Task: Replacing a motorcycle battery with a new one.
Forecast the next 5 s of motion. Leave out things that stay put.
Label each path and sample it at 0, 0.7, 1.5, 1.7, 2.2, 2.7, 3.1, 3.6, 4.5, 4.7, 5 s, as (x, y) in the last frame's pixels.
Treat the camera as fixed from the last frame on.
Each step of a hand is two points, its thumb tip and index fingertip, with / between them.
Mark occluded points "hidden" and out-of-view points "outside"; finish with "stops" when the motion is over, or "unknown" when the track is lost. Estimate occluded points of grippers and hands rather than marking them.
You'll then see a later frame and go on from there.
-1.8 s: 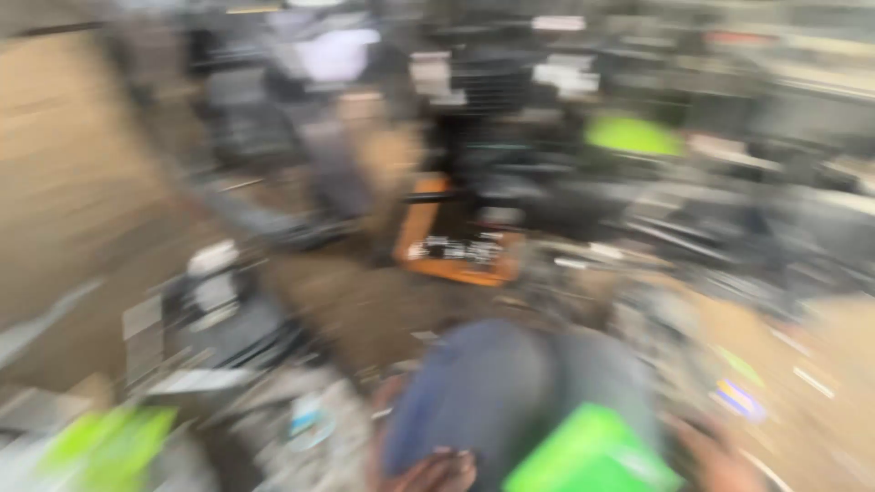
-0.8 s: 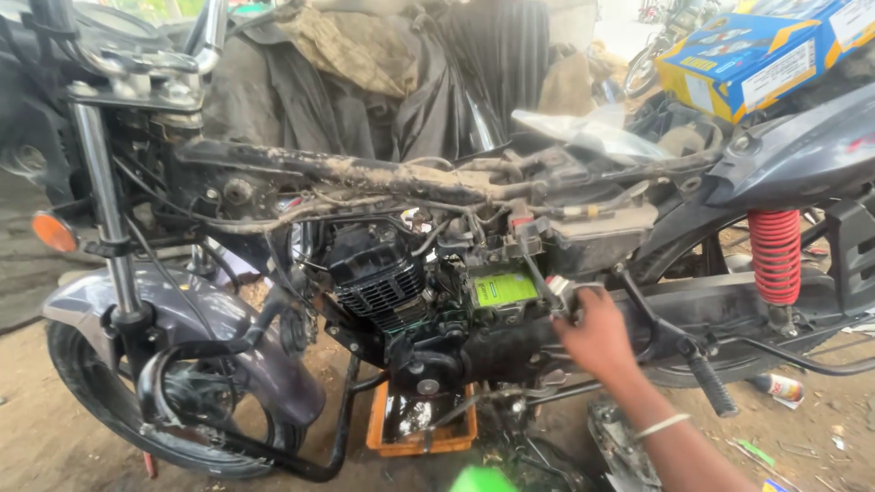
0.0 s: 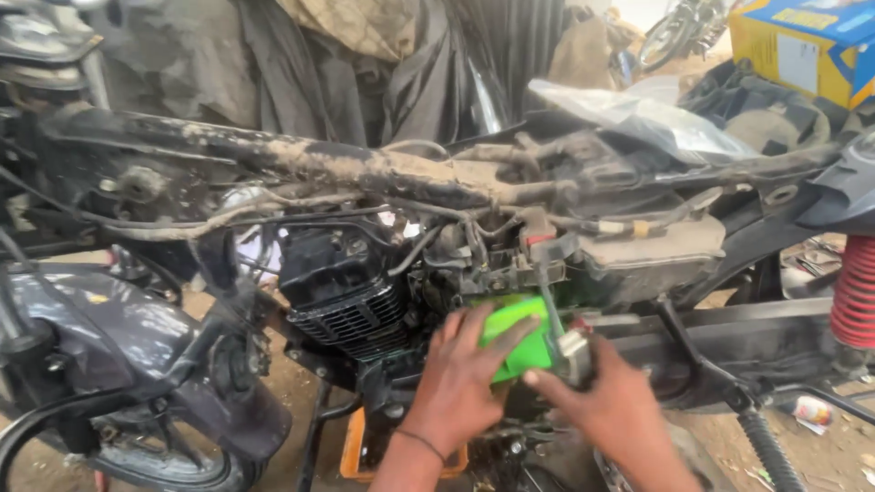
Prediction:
green motorcycle battery: (517, 338) (517, 327) (517, 330) (517, 330) (519, 325) (516, 323) (505, 318) (503, 311) stops
metal battery retaining bracket: (574, 354) (572, 351) (572, 351) (572, 351) (572, 351) (572, 351) (572, 351) (571, 355) (555, 358) (543, 356) (544, 356)
battery cable with red terminal cap: (558, 332) (556, 330) (556, 330) (556, 330) (556, 330) (556, 330) (556, 330) (558, 335) (547, 334) (538, 332) (540, 331)
left hand: (512, 385)/(537, 323) (514, 368)/(452, 298) (497, 353)/(460, 301) (506, 362)/(460, 301) (517, 357)/(481, 300) (514, 349)/(469, 302) (514, 342)/(472, 317) (512, 321)/(461, 301) (502, 325)/(469, 309) (498, 320)/(472, 324) (497, 322)/(470, 326)
right hand: (526, 384)/(579, 320) (516, 366)/(585, 321) (521, 363)/(576, 304) (519, 366)/(572, 300) (527, 354)/(579, 305) (539, 354)/(579, 307) (540, 349)/(570, 316) (559, 375)/(597, 345) (516, 381)/(556, 316) (511, 376)/(560, 314) (514, 375)/(563, 309)

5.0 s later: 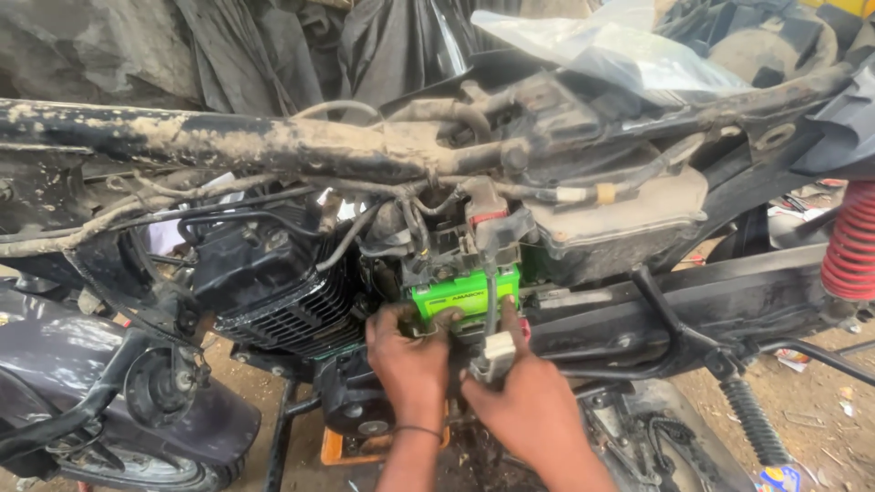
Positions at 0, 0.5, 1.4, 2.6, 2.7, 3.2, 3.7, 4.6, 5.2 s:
metal battery retaining bracket: (496, 354) (516, 358) (530, 396) (498, 374) (496, 377) (509, 391) (505, 384) (497, 420) (596, 426)
battery cable with red terminal cap: (492, 325) (503, 335) (511, 383) (502, 402) (508, 421) (514, 384) (518, 385) (506, 379) (569, 435)
left hand: (450, 312)/(419, 320) (435, 310)/(413, 304) (411, 423)/(402, 382) (556, 396)/(549, 367) (545, 386)/(546, 357) (567, 384)/(593, 350) (552, 392)/(545, 359) outside/(527, 477) (558, 432)/(521, 393)
right hand: (463, 378)/(521, 294) (474, 376)/(513, 341) (535, 425)/(535, 399) (546, 426)/(538, 389) (591, 397)/(595, 373) (555, 402)/(583, 358) (561, 365)/(557, 361) (440, 476)/(441, 421) (543, 469)/outside

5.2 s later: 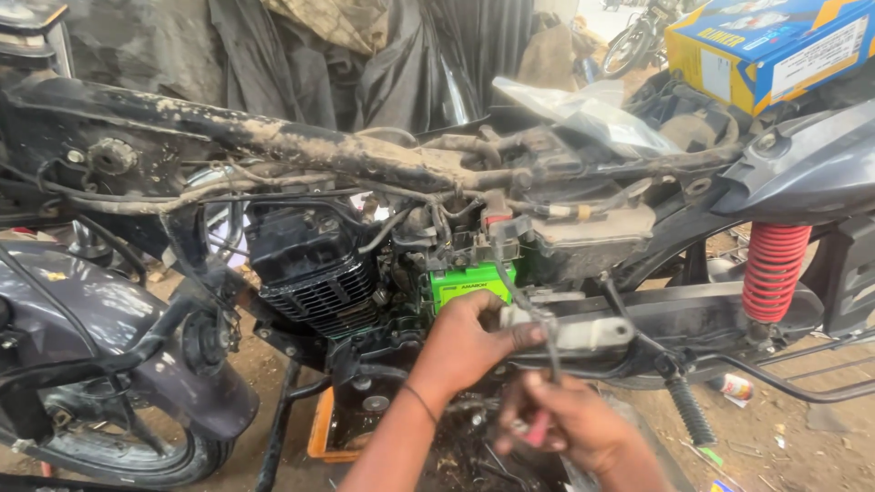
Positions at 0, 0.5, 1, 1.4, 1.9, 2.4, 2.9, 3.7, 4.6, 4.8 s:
metal battery retaining bracket: (567, 331) (550, 305) (530, 344) (542, 342) (489, 350) (491, 323) (468, 302) (437, 308) (419, 307) (419, 303)
battery cable with red terminal cap: (550, 338) (542, 325) (511, 342) (515, 344) (487, 342) (488, 302) (445, 313) (445, 313) (454, 300) (453, 300)
left hand: (542, 338)/(516, 326) (521, 325)/(522, 348) (490, 319)/(480, 320) (501, 312)/(496, 296) (479, 316)/(472, 306) (499, 325)/(501, 302) (500, 382)/(505, 317) (428, 329)/(423, 323) (392, 311)/(404, 307) (387, 302)/(405, 296)
right hand: (528, 379)/(511, 413) (574, 348)/(567, 371) (501, 370)/(496, 376) (510, 361)/(487, 378) (474, 421)/(474, 409) (472, 356)/(474, 346) (498, 316)/(464, 321) (486, 295)/(474, 311) (463, 300)/(460, 291) (464, 301)/(461, 300)

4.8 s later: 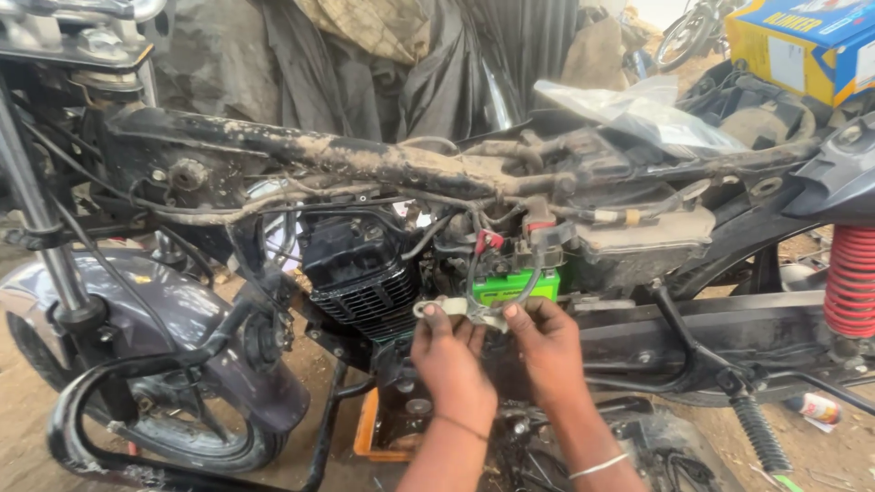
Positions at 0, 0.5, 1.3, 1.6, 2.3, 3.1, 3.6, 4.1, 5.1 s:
metal battery retaining bracket: (462, 310) (477, 317) (503, 306) (502, 312) (496, 303) (496, 326) (542, 357) (555, 371) (561, 352)
battery cable with red terminal cap: (498, 309) (501, 318) (515, 305) (516, 302) (511, 309) (507, 334) (546, 358) (561, 360) (532, 357)
left hand: (429, 309)/(447, 303) (437, 302)/(468, 293) (510, 303)/(500, 299) (499, 304)/(489, 303) (460, 283)/(454, 263) (435, 329)/(423, 316) (481, 364)/(488, 362) (518, 349)/(523, 340) (546, 403)/(526, 362)
right hand: (508, 309)/(505, 308) (514, 324)/(516, 327) (512, 325)/(517, 312) (525, 313)/(529, 304) (518, 316)/(526, 314) (534, 322)/(538, 319) (566, 291)/(560, 295) (550, 295)/(525, 314) (598, 334)/(565, 330)

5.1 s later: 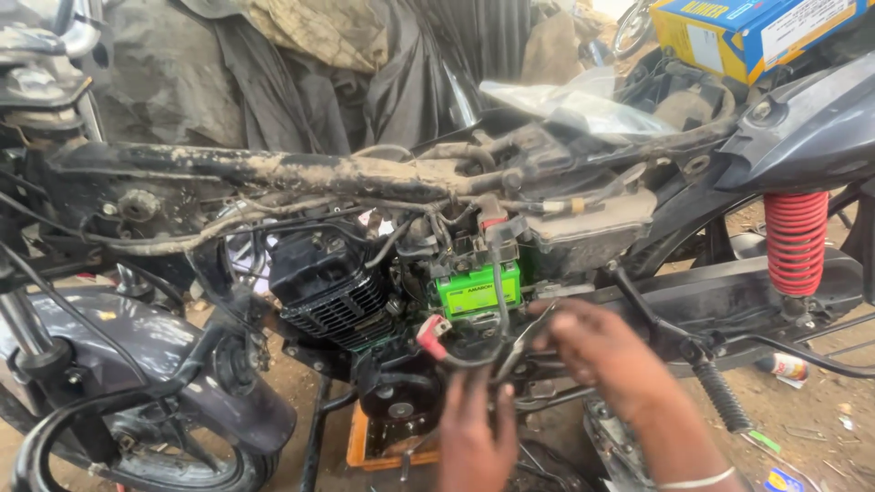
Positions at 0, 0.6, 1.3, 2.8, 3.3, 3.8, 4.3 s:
metal battery retaining bracket: (524, 342) (514, 318) (501, 313) (490, 317) (479, 306) stops
battery cable with red terminal cap: (498, 350) (506, 345) (516, 357) (502, 357) (487, 314) (488, 310) (495, 308)
left hand: (514, 393)/(492, 356) (489, 370)/(472, 358) (519, 410)/(498, 402) (492, 365)/(504, 366) (484, 341)/(489, 337) (500, 351)/(497, 343) (492, 341)/(483, 339)
right hand: (555, 320)/(527, 320) (500, 331)/(515, 321) (497, 332)/(506, 329) (492, 332)/(482, 322) (495, 316)/(485, 299) (483, 316)/(475, 302) (485, 310)/(477, 293)

